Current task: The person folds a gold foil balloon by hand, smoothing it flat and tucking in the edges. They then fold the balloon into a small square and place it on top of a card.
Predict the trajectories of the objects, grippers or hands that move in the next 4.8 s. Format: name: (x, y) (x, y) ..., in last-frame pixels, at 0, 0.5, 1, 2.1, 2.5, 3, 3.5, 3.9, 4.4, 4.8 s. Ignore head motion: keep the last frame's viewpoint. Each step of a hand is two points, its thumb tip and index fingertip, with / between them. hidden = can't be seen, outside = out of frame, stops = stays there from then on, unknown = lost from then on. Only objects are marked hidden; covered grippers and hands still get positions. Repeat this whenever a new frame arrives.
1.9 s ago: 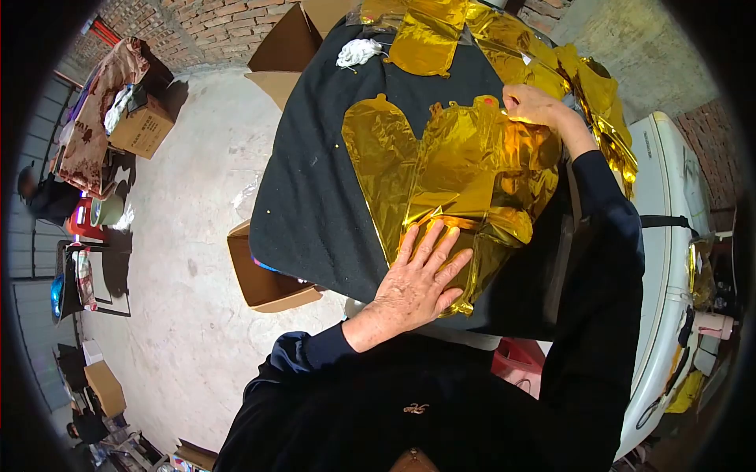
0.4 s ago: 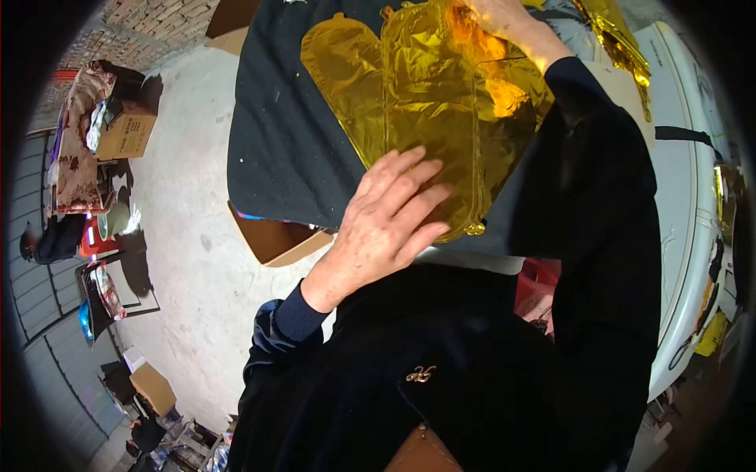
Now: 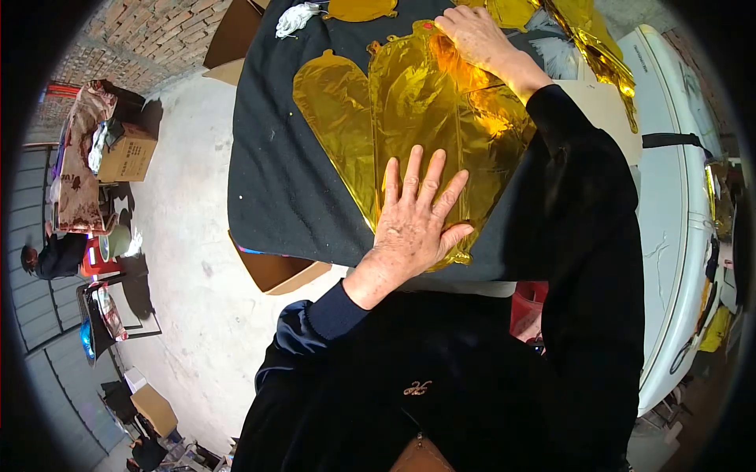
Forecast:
left hand: (472, 228)/(465, 173) (470, 228)/(463, 173) (471, 229)/(466, 170) (472, 232)/(461, 177) (472, 231)/(464, 176) (473, 230)/(462, 173) (460, 202)/(462, 156) (458, 205)/(457, 160) (456, 199)/(453, 159) (454, 201)/(449, 160)
right hand: (452, 36)/(443, 26) (394, 158)/(373, 109) (472, 45)/(460, 16) (451, 115)/(451, 118) (453, 124)/(445, 122) (447, 127)/(439, 126) (446, 127)/(437, 128) (473, 114)/(458, 109) (478, 167)/(462, 137) (477, 153)/(460, 125)

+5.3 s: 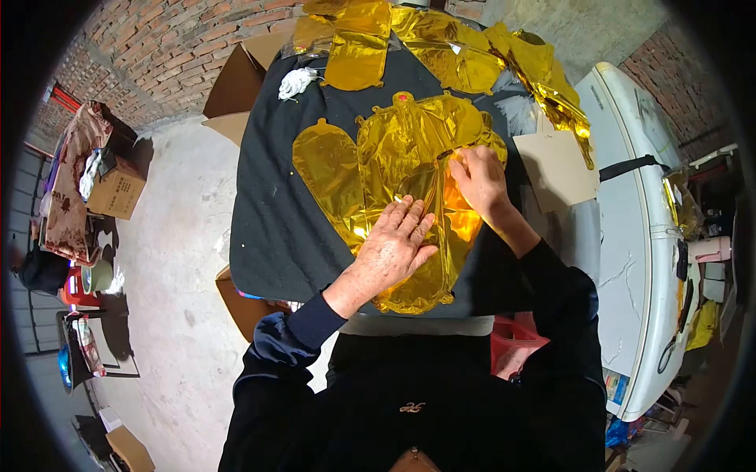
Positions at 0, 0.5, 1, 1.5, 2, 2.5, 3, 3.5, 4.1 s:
left hand: (434, 250)/(429, 215) (431, 247)/(428, 214) (431, 248)/(429, 215) (431, 248)/(430, 217) (432, 245)/(431, 215) (438, 183)/(433, 143) (423, 136)/(420, 112) (413, 120)/(408, 90) (367, 216)/(368, 200)
right hand: (451, 162)/(459, 154) (423, 116)/(433, 105) (402, 143)/(405, 110) (427, 158)/(423, 123) (433, 166)/(421, 136) (412, 173)/(410, 144) (419, 169)/(416, 147) (421, 169)/(416, 145) unknown

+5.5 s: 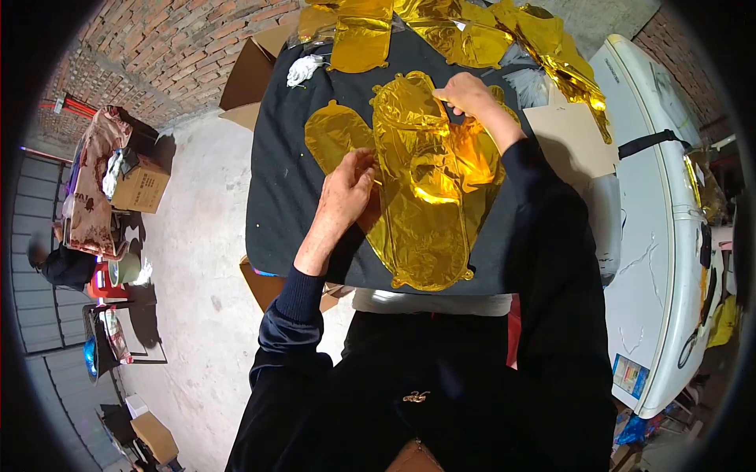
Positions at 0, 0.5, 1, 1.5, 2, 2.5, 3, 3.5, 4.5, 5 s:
left hand: (369, 169)/(368, 149) (373, 173)/(370, 151) (447, 231)/(454, 196) (444, 236)/(449, 199) unknown
right hand: (433, 92)/(453, 102) (430, 92)/(450, 103) (430, 97)/(451, 108) (434, 93)/(452, 102) (497, 118)/(512, 113) (487, 98)/(503, 115) (411, 94)/(423, 86) (452, 174)/(437, 157) (462, 214)/(455, 189) (448, 226)/(443, 198)

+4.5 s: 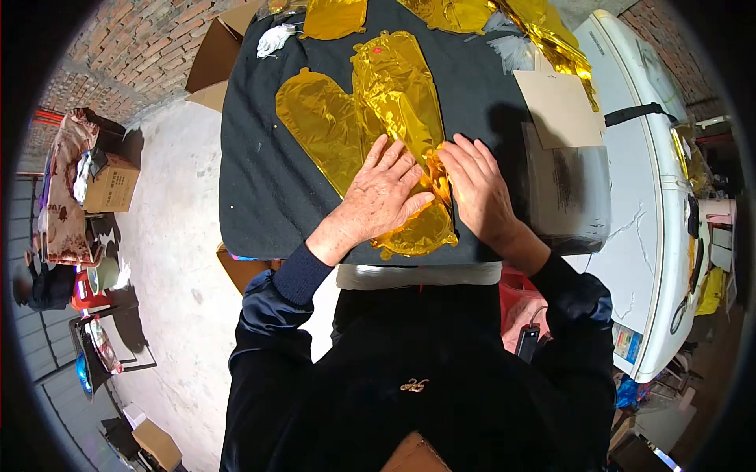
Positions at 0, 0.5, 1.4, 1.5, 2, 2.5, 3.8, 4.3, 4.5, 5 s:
left hand: (433, 198)/(418, 166) (428, 191)/(419, 161) (437, 136)/(437, 99) (436, 134)/(437, 97) (437, 136)/(437, 99) (437, 138)/(440, 98) (440, 144)/(438, 99) (360, 91)/(343, 58) (297, 128)/(275, 114) (294, 137)/(294, 140)
right hand: (453, 179)/(444, 152) (437, 192)/(432, 162) (436, 194)/(425, 163) (437, 198)/(425, 166) (456, 241)/(443, 219) (451, 187)/(439, 170) (462, 216)/(453, 205) (409, 149)/(398, 121) (387, 124)/(383, 91) (367, 123)/(368, 85)

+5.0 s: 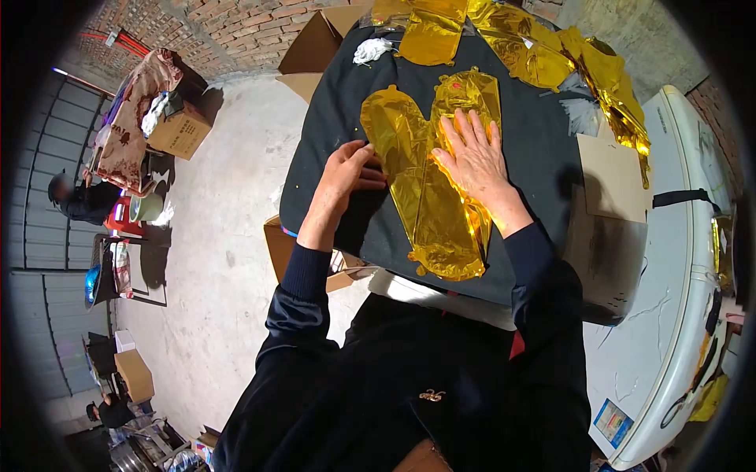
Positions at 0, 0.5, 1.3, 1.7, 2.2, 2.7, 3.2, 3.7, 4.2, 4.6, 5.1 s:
left hand: (371, 144)/(370, 146) (379, 160)/(370, 164) (424, 141)/(408, 138) (457, 136)/(446, 143) (441, 136)/(440, 140) (436, 150)/(441, 145) (434, 151)/(440, 142) (457, 170)/(449, 129) (462, 182)/(461, 140) (462, 183)/(461, 142) (461, 190)/(459, 146)

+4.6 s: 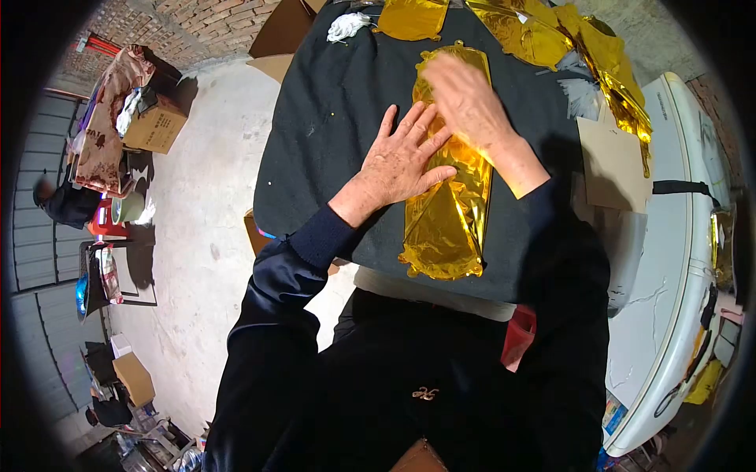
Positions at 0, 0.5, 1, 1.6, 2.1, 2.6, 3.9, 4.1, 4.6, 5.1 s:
gold foil balloon: (449, 160) (449, 162) (451, 165) (451, 163) (452, 162) (456, 166) (449, 157) (448, 161) (445, 170) (449, 176)
left hand: (453, 173)/(450, 126) (452, 181)/(449, 130) (424, 227)/(432, 182) (451, 251)/(476, 209) unknown
right hand: (439, 92)/(427, 68) (418, 125)/(408, 88) (414, 126)/(409, 89) (414, 125)/(408, 90) (430, 114)/(424, 71) (496, 226)/(495, 181) (467, 128)/(452, 98) (441, 93)/(417, 72) (481, 125)/(481, 111) (502, 153)/(505, 144)

